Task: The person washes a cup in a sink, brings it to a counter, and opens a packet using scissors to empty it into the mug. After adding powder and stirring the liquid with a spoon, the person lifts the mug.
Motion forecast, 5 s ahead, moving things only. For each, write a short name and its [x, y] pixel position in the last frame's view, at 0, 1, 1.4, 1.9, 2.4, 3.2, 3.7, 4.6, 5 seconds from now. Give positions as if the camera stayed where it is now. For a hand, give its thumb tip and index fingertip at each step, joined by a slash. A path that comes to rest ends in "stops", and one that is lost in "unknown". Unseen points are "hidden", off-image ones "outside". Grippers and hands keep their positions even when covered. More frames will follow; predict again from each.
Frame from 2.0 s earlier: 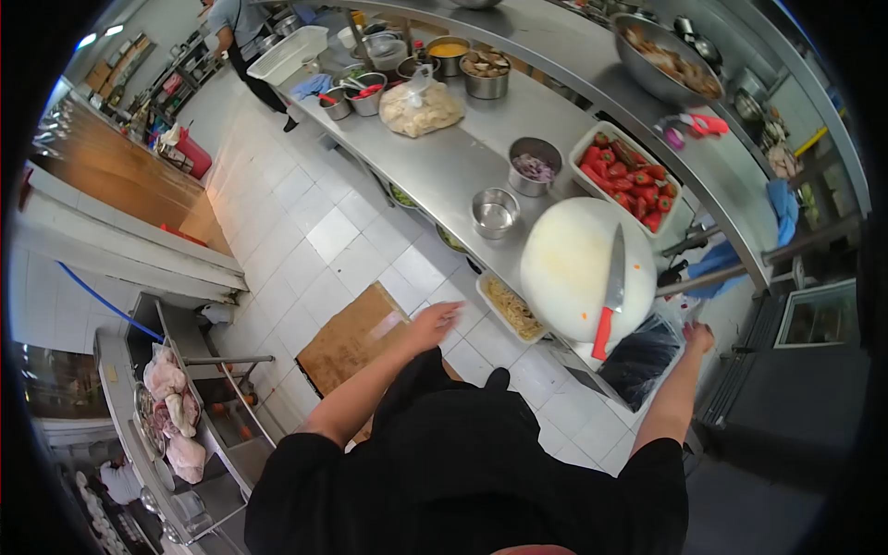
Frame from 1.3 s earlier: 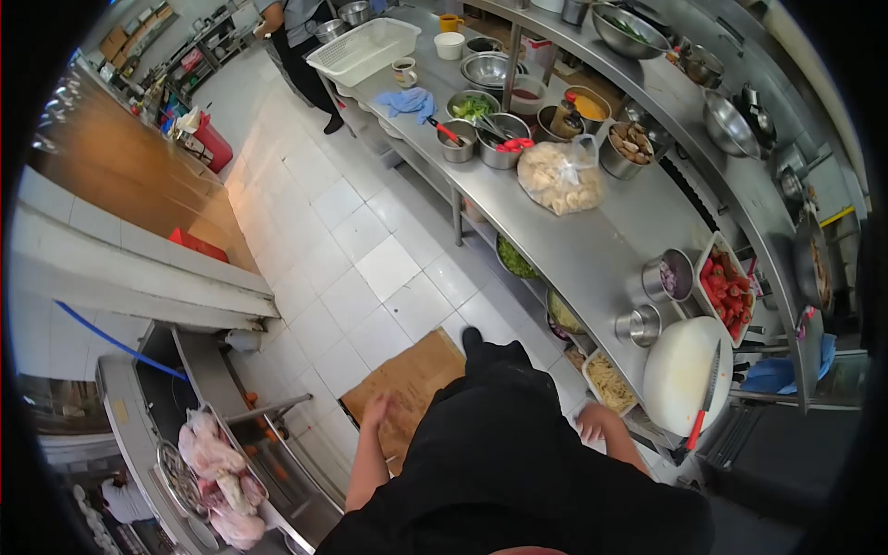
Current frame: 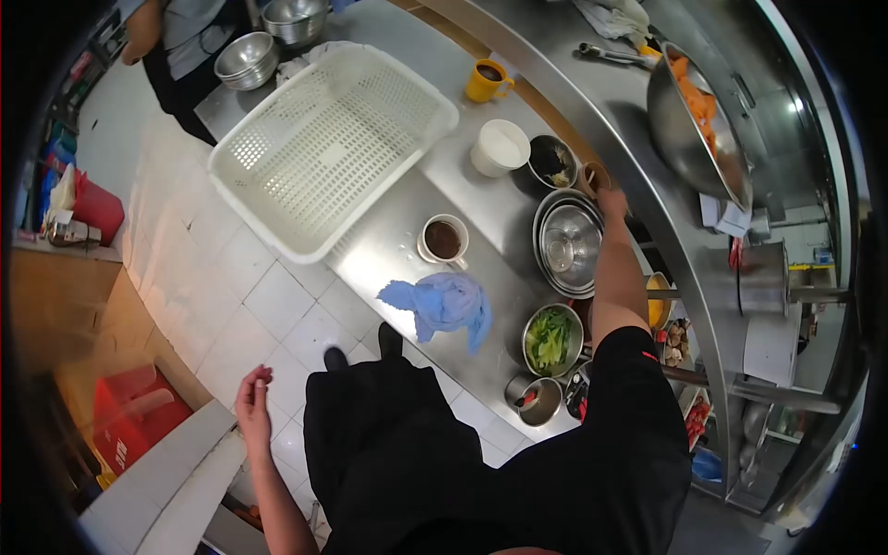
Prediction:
white patterned coffee mug: [443, 240] [443, 240] [443, 240] [443, 240] [464, 196] [474, 172] stops
plastic tub of brown powder: [594, 179] [502, 200] [516, 207] [510, 201] stops
small white plastic spoon: hidden hidden [527, 204] [520, 149] [519, 148] [518, 152] [494, 162] [516, 151] [490, 163]
left hand: [260, 379]/[262, 366] [500, 230]/[513, 171] [503, 225]/[509, 182] [439, 271]/[424, 213] [459, 222]/[453, 172] [438, 223]/[431, 179] [379, 291]/[378, 259] unknown
right hand: [603, 186]/[610, 194] [506, 205]/[518, 209] [536, 195]/[532, 196] [536, 152]/[533, 152] [536, 146]/[539, 144] [528, 154]/[526, 153] [520, 168]/[515, 162] [527, 154]/[526, 154] [517, 169]/[510, 162]

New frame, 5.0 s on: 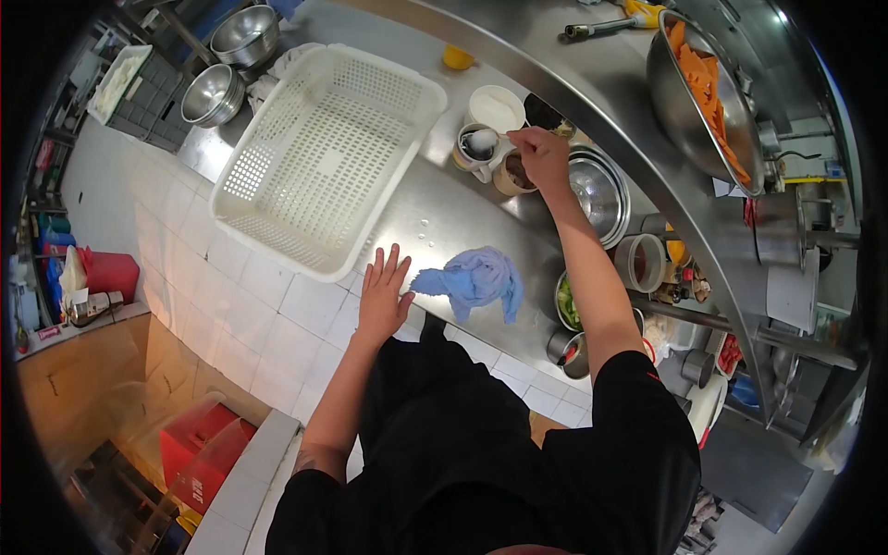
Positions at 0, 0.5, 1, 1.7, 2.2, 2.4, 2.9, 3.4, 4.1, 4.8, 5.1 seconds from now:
white patterned coffee mug: [476, 147] [476, 147] [476, 147] [476, 147] [476, 147] [476, 147] [476, 147] [476, 147] [476, 148] [467, 174] [470, 213]
small white plastic spoon: [490, 139] [495, 118] [504, 119] [494, 112] [506, 110] [510, 116] [491, 142] [509, 108] [503, 121] hidden hidden
right hand: [518, 139]/[510, 134] [502, 120]/[504, 115] [524, 123]/[521, 122] [505, 115]/[504, 109] [525, 115]/[524, 111] [525, 126]/[522, 121] [531, 148]/[522, 140] [542, 124]/[538, 116] [494, 273]/[499, 252] [541, 357]/[549, 345] [633, 380]/[630, 380]

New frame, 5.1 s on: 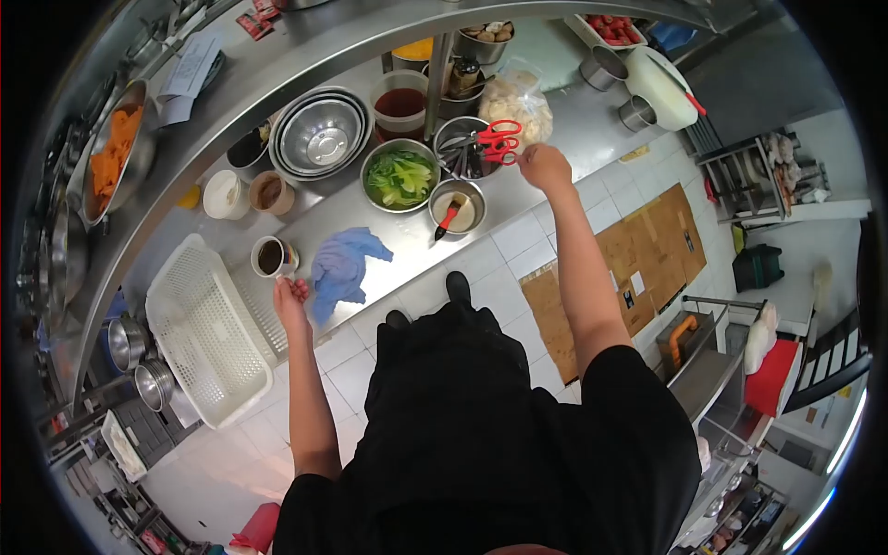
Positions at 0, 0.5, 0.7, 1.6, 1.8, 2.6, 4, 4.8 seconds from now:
white patterned coffee mug: [273, 257] [358, 276] [382, 269] [402, 250] [410, 264] [596, 148] hidden hidden
metal spoon: hidden hidden hidden [518, 125] [521, 136] [688, 341] [725, 428] hidden
left hand: [278, 277]/[292, 283] [367, 302]/[382, 305] [392, 296]/[406, 300] [401, 275]/[411, 285] [407, 289]/[414, 300] [593, 165]/[593, 175] [688, 246]/[677, 245] [665, 279]/[656, 281]
right hand: [525, 159]/[527, 160] [466, 134]/[461, 134] [468, 138]/[463, 138] [538, 138]/[536, 138] [538, 146]/[540, 146] [684, 352]/[678, 354] [726, 429]/[725, 427] [716, 445]/[715, 444]

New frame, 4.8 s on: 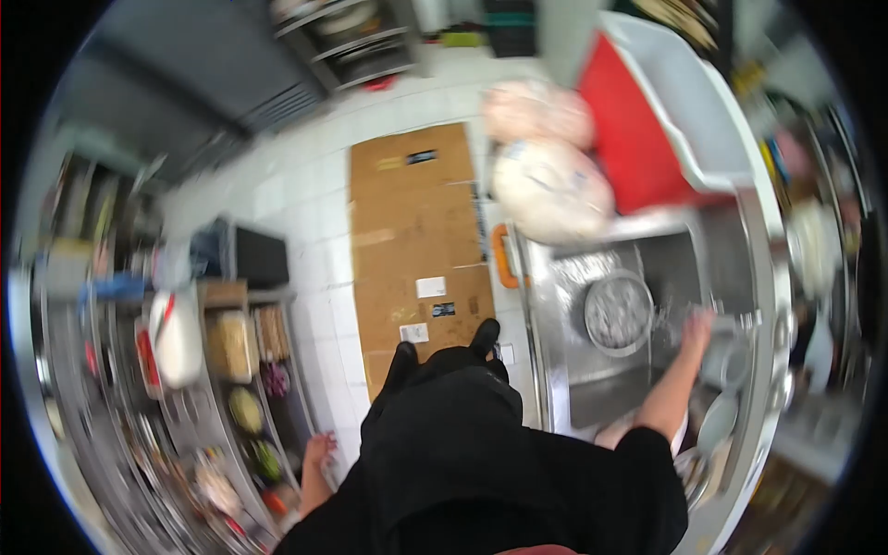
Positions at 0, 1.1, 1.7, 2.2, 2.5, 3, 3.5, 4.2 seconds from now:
metal spoon: hidden [312, 210] [231, 259] [217, 393] [201, 461] [193, 467] [203, 458] [205, 459]
left hand: [326, 433]/[332, 432] [304, 474]/[309, 472] [337, 496]/[337, 487] [246, 446]/[247, 441] [202, 463]/[204, 462] [241, 477]/[237, 475] [226, 470]/[225, 471] [222, 465]/[224, 463]
right hand: [706, 314]/[707, 306] [311, 204]/[320, 195] [232, 260]/[241, 263] [216, 388]/[221, 388] [197, 459]/[203, 456] [188, 462]/[189, 456] [200, 458]/[198, 453] [203, 458]/[202, 455]

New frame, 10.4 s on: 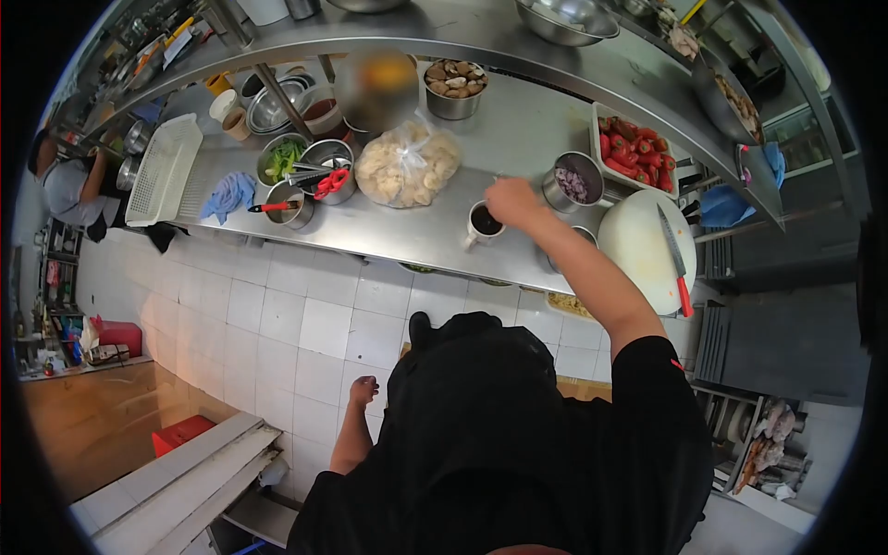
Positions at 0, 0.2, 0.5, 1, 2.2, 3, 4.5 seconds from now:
white patterned coffee mug: [484, 222] [484, 222] [484, 222] [484, 222] [484, 222] [484, 222] [523, 307]
metal spoon: [494, 211] [495, 208] [495, 208] [489, 212] [509, 226] hidden hidden
left hand: [374, 376]/[374, 379] [375, 372]/[376, 375] [376, 372]/[377, 375] [377, 370]/[377, 373] [374, 360]/[376, 364] [382, 318]/[386, 313] [440, 346]/[416, 361]
right hand: [497, 207]/[497, 206] [497, 209]/[498, 208] [498, 207]/[498, 206] [493, 214]/[493, 215] [533, 242]/[530, 236] [380, 210]/[379, 205] [558, 355]/[554, 357]

